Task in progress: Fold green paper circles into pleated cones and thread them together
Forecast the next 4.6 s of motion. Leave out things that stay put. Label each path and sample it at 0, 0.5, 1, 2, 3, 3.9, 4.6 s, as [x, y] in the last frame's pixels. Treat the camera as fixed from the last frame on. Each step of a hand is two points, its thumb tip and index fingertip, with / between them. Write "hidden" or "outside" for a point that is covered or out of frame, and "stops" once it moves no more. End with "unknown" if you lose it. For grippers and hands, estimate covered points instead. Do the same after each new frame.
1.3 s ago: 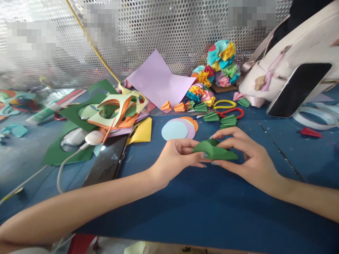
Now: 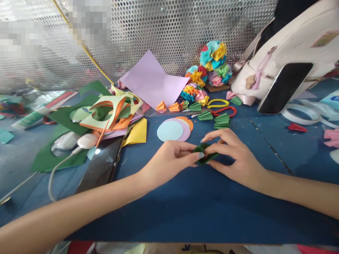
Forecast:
dark green paper circle: [204, 155] [208, 163] [204, 166] [200, 154] [196, 137] [184, 126] [186, 133]
left hand: [207, 155]/[210, 153] [196, 162]/[213, 160] [195, 164]/[209, 159] [192, 151]/[199, 157] [189, 141]/[204, 135] [180, 129]/[178, 128] [184, 134]/[185, 136]
right hand: [208, 158]/[204, 158] [210, 158]/[211, 152] [203, 163]/[209, 158] [194, 143]/[188, 141] [193, 138]/[196, 132] [195, 130]/[193, 130] [194, 135]/[198, 137]

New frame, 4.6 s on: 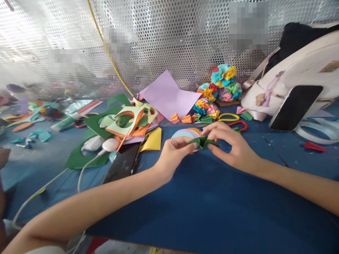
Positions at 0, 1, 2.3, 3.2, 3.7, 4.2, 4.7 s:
left hand: [200, 144]/[201, 146] [202, 147]/[201, 150] [204, 147]/[208, 142] [201, 148]/[210, 144] [199, 145]/[207, 146] stops
right hand: [209, 145]/[214, 148] [208, 153]/[208, 154] [204, 155]/[203, 146] [205, 148]/[204, 147] [205, 154]/[203, 148] [205, 150]/[201, 148] [205, 152]/[205, 151]

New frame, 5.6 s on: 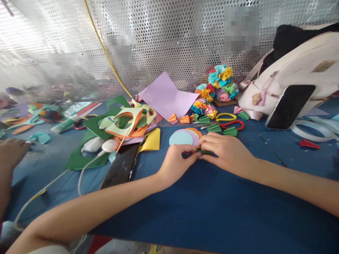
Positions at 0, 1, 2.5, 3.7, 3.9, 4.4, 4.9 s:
dark green paper circle: [204, 152] [202, 147] [210, 165] [208, 160] [208, 158] stops
left hand: [199, 153]/[200, 159] [199, 146]/[203, 151] [208, 159]/[201, 164] [216, 170]/[211, 169] [215, 170]/[212, 168] [216, 174]/[211, 171] [207, 169]/[205, 143]
right hand: [201, 154]/[203, 154] [201, 152]/[206, 146] [203, 152]/[214, 160] [206, 148]/[219, 157] [207, 145]/[221, 154] [207, 142]/[221, 150] [205, 143]/[217, 151]

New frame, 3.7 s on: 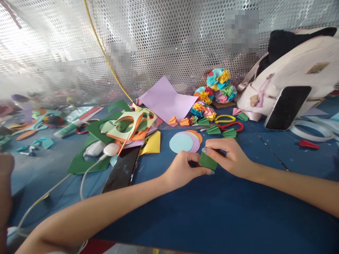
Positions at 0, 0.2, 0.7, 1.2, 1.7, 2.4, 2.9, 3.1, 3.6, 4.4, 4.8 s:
dark green paper circle: [208, 162] [208, 160] [208, 159] [208, 159] [209, 154] [199, 148] [200, 148] [204, 149] [200, 145] [200, 147] [200, 151]
left hand: [216, 172]/[211, 170] [215, 172]/[212, 169] [216, 176]/[211, 173] [207, 171]/[204, 146] [201, 154]/[204, 156] [197, 150]/[197, 149] [205, 152]/[201, 153] [207, 152]/[201, 156] [203, 150]/[194, 145] [200, 143]/[204, 144] [201, 150]/[200, 148]
right hand: [205, 150]/[219, 159] [206, 147]/[221, 155] [206, 145]/[220, 152] [205, 145]/[217, 153] [206, 145]/[214, 157] [208, 148]/[206, 147] [208, 152]/[208, 152] [210, 153]/[211, 155] [211, 151]/[206, 146] stops

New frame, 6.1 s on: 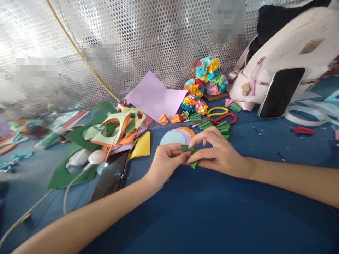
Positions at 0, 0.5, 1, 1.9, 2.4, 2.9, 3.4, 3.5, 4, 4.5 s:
dark green paper circle: [190, 155] [191, 148] [193, 148] [194, 154] stops
left hand: [196, 155]/[194, 155] [195, 155]/[201, 144] [196, 152]/[202, 149] [192, 153]/[193, 155] [191, 151]/[189, 159] [196, 161]/[192, 167] [199, 163]/[192, 166] [198, 162]/[192, 167] stops
right hand: [194, 162]/[190, 162] [195, 150]/[196, 148] [195, 150]/[197, 148] [193, 156]/[206, 159] [195, 155]/[200, 164] [197, 155]/[205, 164] stops

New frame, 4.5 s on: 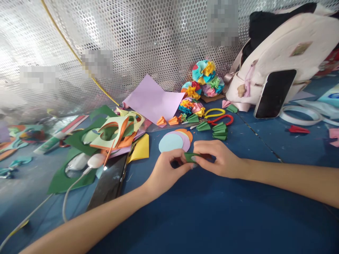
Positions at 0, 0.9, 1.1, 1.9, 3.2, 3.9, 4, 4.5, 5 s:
dark green paper circle: [191, 158] [199, 186] [202, 184] [202, 185] [201, 185] [203, 183] stops
thin needle with thread: hidden [208, 155] [210, 153] [203, 176] hidden hidden hidden hidden hidden
left hand: [196, 164]/[187, 169] [204, 192]/[209, 181] [199, 188]/[206, 177] [201, 180]/[200, 183] [200, 184]/[196, 184] [200, 178]/[202, 186] [201, 180]/[202, 186] [203, 183]/[201, 187] [201, 182]/[199, 187]
right hand: [195, 158]/[202, 165] [215, 150]/[217, 154] [215, 151]/[215, 152] [210, 174]/[211, 177] [205, 179]/[203, 180] [207, 175]/[207, 179] [208, 176]/[206, 180] [209, 178]/[208, 183] [210, 179]/[211, 184]

